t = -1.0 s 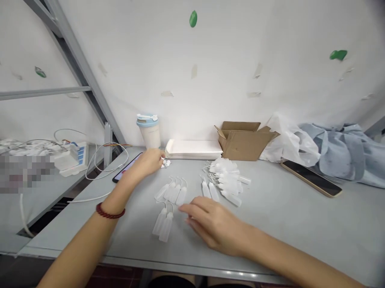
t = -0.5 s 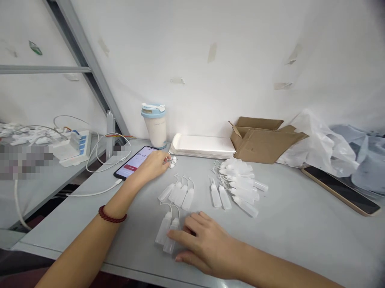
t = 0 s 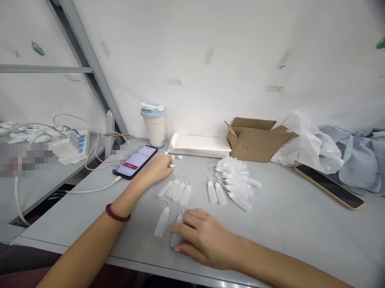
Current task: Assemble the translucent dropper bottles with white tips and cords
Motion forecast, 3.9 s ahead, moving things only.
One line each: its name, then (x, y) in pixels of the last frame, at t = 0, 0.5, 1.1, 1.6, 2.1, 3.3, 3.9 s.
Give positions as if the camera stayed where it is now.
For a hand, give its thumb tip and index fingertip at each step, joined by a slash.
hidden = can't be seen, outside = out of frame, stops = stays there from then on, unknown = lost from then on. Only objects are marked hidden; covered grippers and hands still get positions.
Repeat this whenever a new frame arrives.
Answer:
translucent dropper bottle with cord: (177, 232) (205, 220) (214, 191) stops
small white dropper tip: (172, 166) (191, 165) (205, 177) (209, 182) (210, 180) (209, 180) (207, 184)
left hand: (172, 167)/(174, 167) (192, 166)/(189, 166) (206, 176)/(205, 178) (210, 179)/(208, 183) (211, 181)/(209, 184) (211, 180)/(209, 186) (209, 180)/(201, 187)
right hand: (176, 252)/(173, 235) (206, 240)/(200, 231) (222, 205)/(209, 199) (222, 210)/(206, 198) (219, 209)/(205, 201) (217, 207)/(206, 206) (218, 204)/(216, 208)

